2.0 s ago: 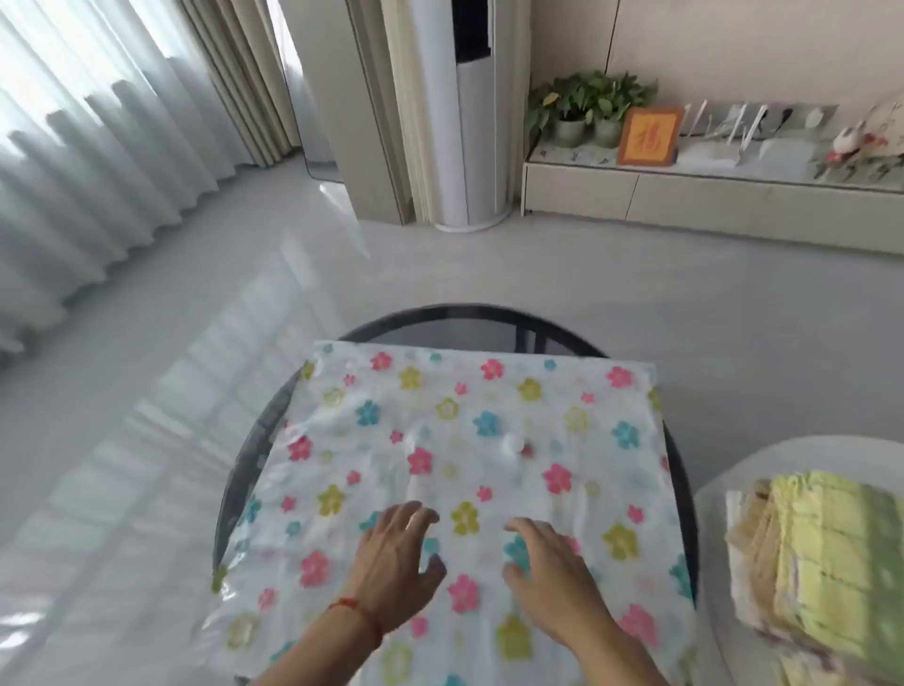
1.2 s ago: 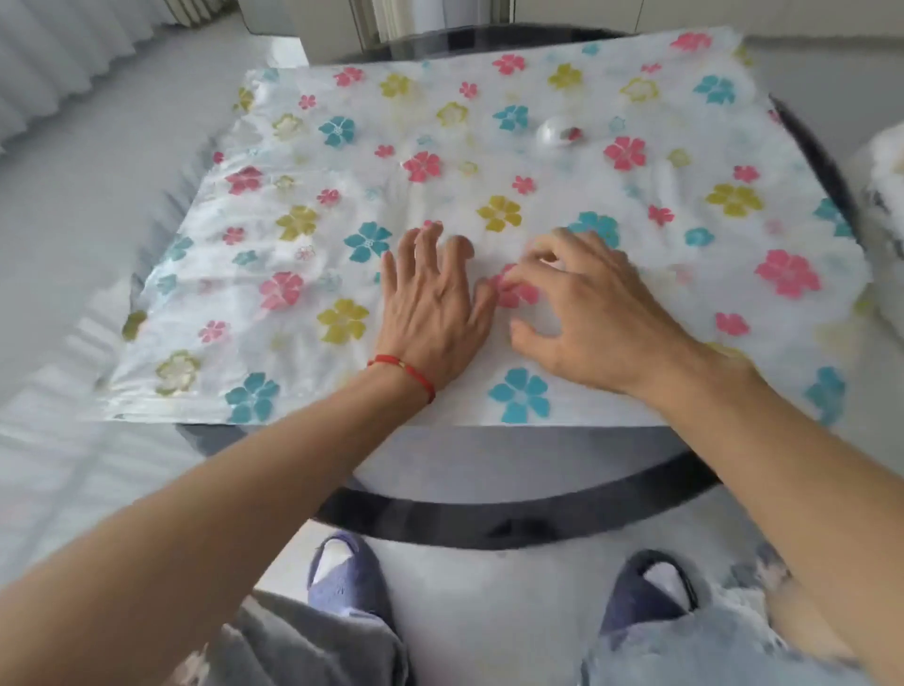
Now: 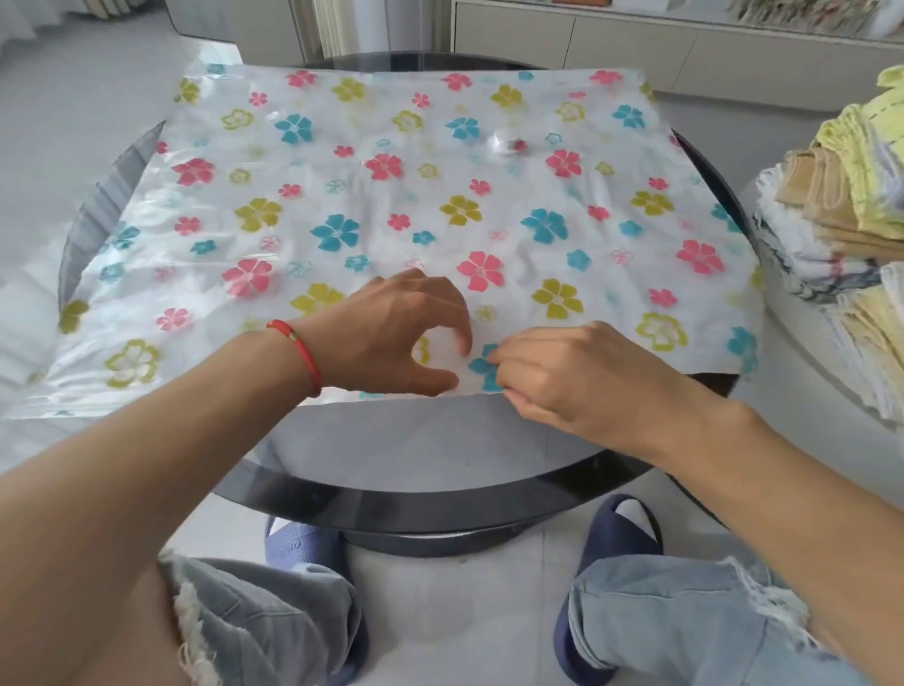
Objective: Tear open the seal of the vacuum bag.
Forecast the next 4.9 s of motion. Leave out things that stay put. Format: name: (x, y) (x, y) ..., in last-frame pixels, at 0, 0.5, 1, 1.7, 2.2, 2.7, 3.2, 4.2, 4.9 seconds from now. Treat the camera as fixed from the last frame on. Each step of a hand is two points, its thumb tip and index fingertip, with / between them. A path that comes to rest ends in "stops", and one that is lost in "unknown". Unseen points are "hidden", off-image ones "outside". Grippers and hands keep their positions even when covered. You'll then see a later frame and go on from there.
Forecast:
floral plastic vacuum bag: (424, 219) (431, 214) (442, 217) (446, 218) (449, 206) (445, 202) (438, 203) stops
left hand: (461, 376)/(472, 350) (493, 363)/(484, 356) (500, 351)/(489, 354) (489, 357)/(492, 359) (508, 304)/(511, 320) (518, 298)/(511, 311) (520, 294)/(509, 304) (512, 295)/(528, 320) (505, 270)/(502, 293)
right hand: (517, 376)/(520, 387) (528, 361)/(525, 360) (549, 351)/(542, 352) (553, 370)/(544, 362) (534, 327)/(523, 355) (526, 298)/(497, 333) (529, 302)/(518, 333) (527, 291)/(529, 335) (538, 285)/(529, 330)

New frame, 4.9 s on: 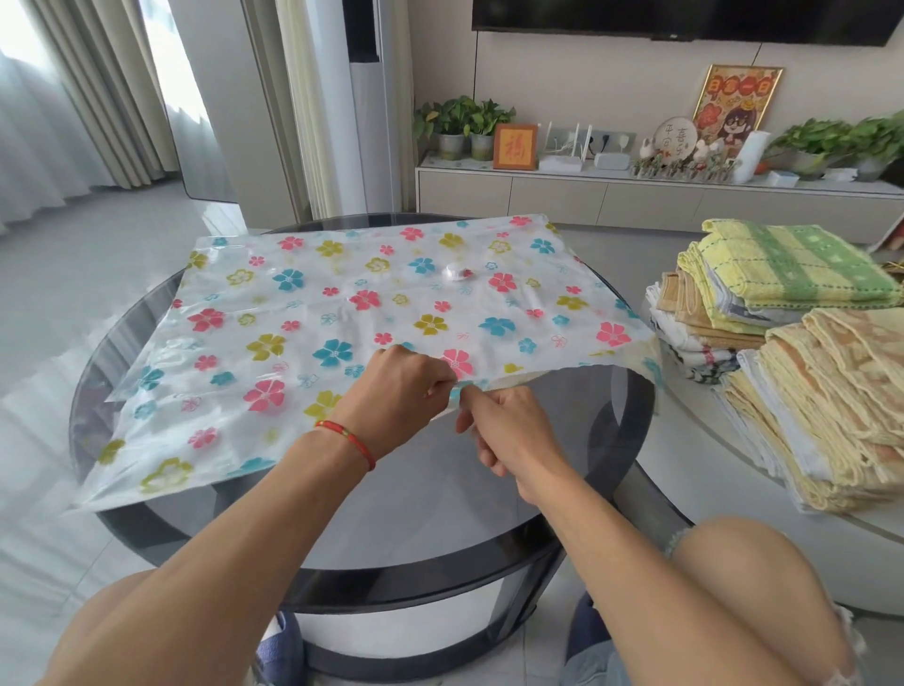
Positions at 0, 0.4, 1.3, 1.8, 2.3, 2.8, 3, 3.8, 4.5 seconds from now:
left hand: (436, 378)/(436, 396) (452, 384)/(470, 375) (484, 385)/(503, 361) (458, 348)/(515, 350) (475, 348)/(532, 347) (544, 368)/(551, 368) (519, 325)/(512, 330) (545, 341)/(608, 342) (541, 300)/(565, 306)
right hand: (464, 388)/(461, 424) (467, 391)/(459, 424) (486, 387)/(491, 374) (506, 375)/(547, 358) (517, 411)/(545, 379) (548, 376)/(598, 349) (554, 406)/(590, 375) (595, 408)/(650, 357) (628, 414)/(667, 365)

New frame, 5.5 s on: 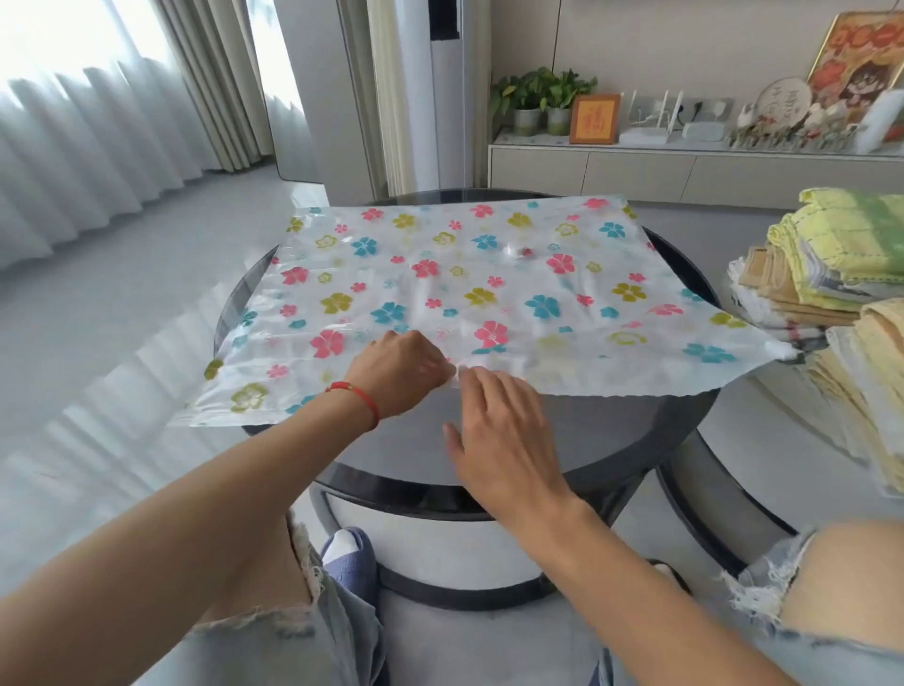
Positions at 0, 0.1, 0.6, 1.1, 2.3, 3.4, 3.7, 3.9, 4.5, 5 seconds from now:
floral plastic vacuum bag: (452, 300) (449, 304) (463, 301) (480, 307) (467, 310) (462, 307) (463, 309) (475, 312) (489, 313) (487, 317)
left hand: (450, 365)/(441, 381) (440, 357)/(419, 380) (446, 323)/(435, 338) (394, 303)/(389, 328) (318, 355)/(316, 371) (281, 271)/(289, 284) (278, 259)/(289, 283) (284, 271)/(282, 292) (458, 222)/(502, 215) (474, 161)/(479, 162)
right hand: (452, 416)/(462, 382) (453, 415)/(446, 378) (434, 378)/(430, 378) (447, 436)/(447, 442) (352, 400)/(351, 409) (290, 430)/(302, 411) (303, 436)/(269, 417) (308, 438)/(302, 394) (536, 289)/(528, 284) (540, 380)/(536, 353)

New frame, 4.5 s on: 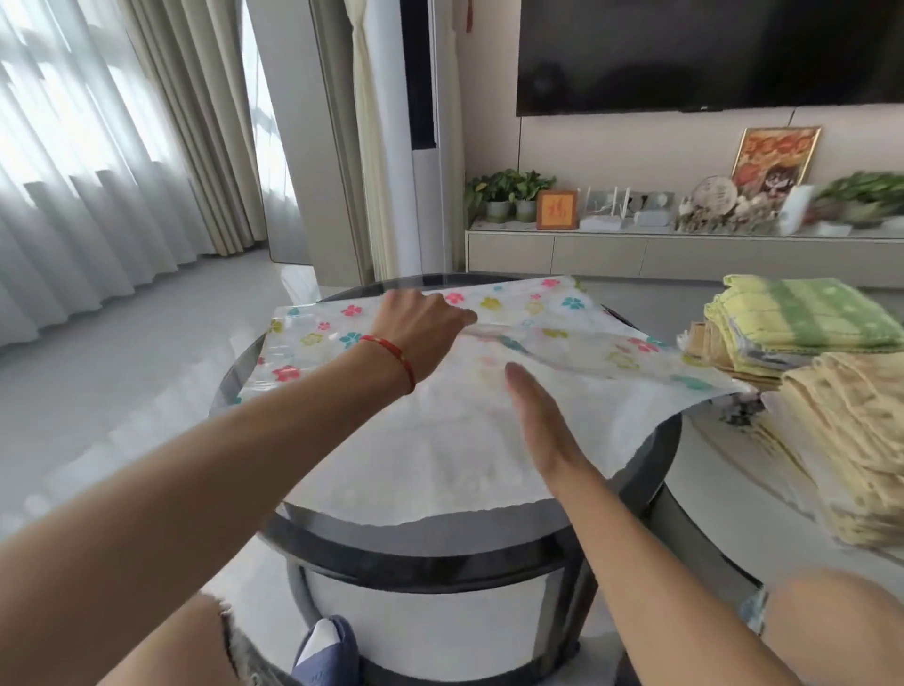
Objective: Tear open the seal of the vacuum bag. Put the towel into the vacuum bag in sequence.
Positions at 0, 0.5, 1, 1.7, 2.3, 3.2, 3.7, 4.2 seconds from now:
floral plastic vacuum bag: (466, 389) (465, 393) (464, 399) (468, 405) (478, 416) (466, 392) (444, 403) (478, 389)
yellow towel with orange bars: (864, 393) (864, 393) outside (843, 389) (511, 383) (553, 330) (546, 335) (546, 335)
left hand: (437, 314)/(474, 307) (449, 267)/(453, 266) (525, 318)/(549, 305) (540, 287)/(533, 293) (524, 250)/(526, 269) (512, 276)/(521, 289) (560, 321)/(560, 323) (537, 350)/(532, 333)
right hand: (504, 368)/(499, 362) (515, 448)/(511, 423) outside (844, 347)/(797, 358) (535, 400)/(536, 402) (513, 359)/(520, 342) (662, 418)/(672, 431) outside

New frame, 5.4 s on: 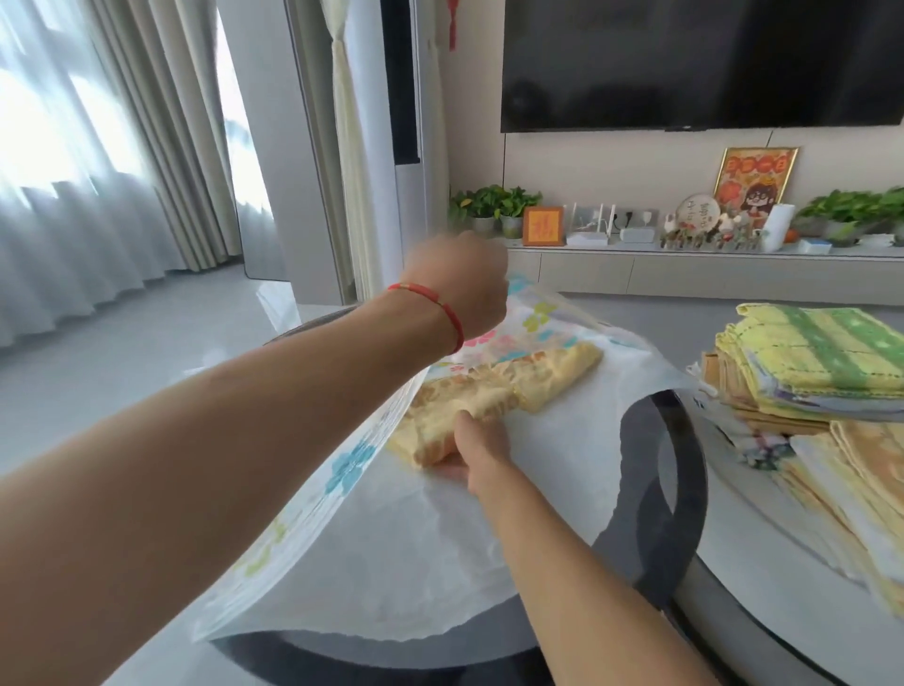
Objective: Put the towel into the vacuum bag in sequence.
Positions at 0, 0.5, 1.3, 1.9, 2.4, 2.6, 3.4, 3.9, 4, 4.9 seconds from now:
floral plastic vacuum bag: (431, 481) (417, 484) (439, 474) (444, 478) (406, 475) (428, 430) (440, 451) (419, 470) (427, 476) (455, 470)
yellow towel with orange lettered band: (876, 460) (876, 460) (876, 460) outside (542, 549) (368, 474) (345, 432) hidden hidden hidden
left hand: (500, 268)/(480, 280) (505, 280)/(483, 288) (532, 345)/(506, 347) (501, 393)/(516, 370) (411, 400)/(392, 385) (401, 343)/(377, 355) (394, 344)/(385, 357) (457, 376)/(460, 348) (504, 376)/(517, 351) (620, 308)/(602, 305)
right hand: (450, 416)/(452, 416) (443, 441)/(450, 401) (733, 472)/(735, 487) outside (549, 491)/(521, 503) (394, 439)/(376, 439) (307, 461)/(312, 448) (488, 512)/(463, 527) (593, 516)/(577, 534) outside

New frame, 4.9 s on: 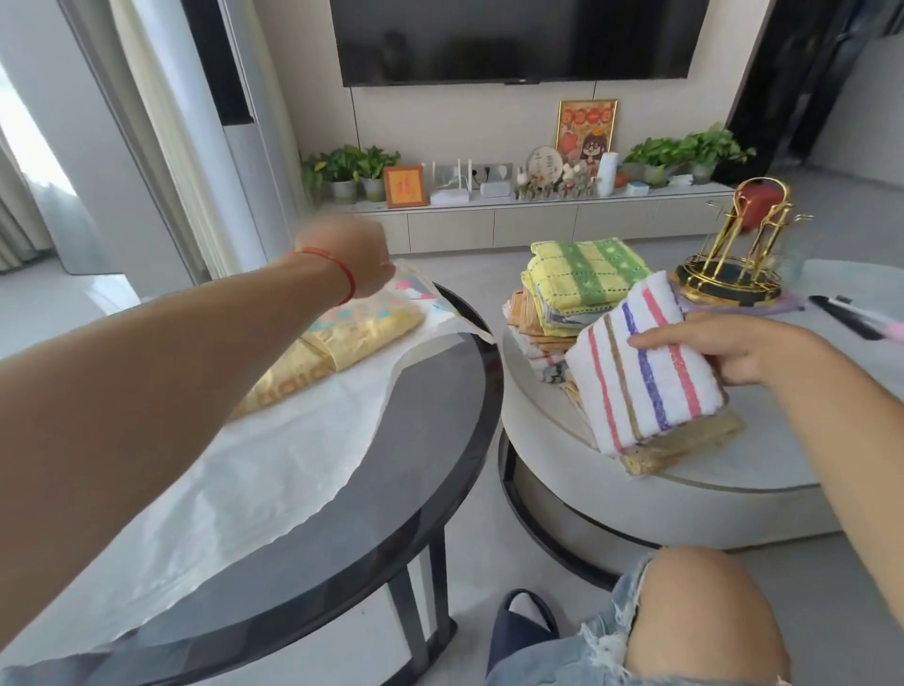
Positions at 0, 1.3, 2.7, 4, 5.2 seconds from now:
floral plastic vacuum bag: (247, 438) (246, 391) (204, 444) (223, 432) (202, 449)
white striped towel: (643, 365) (338, 301) (352, 313) stops
yellow towel with orange logo: hidden (547, 354) (620, 397) (234, 356) (243, 366)
yellow towel with orange border: hidden hidden hidden (576, 394) (604, 426)
left hand: (391, 258)/(381, 257) (357, 202)/(349, 201) (267, 272)/(258, 269) (268, 241)/(257, 264) (192, 344)/(223, 309)
right hand: (629, 350)/(627, 346) (364, 289)/(389, 299) (607, 368)/(591, 371) (259, 367)/(258, 369) (579, 381)/(568, 383)

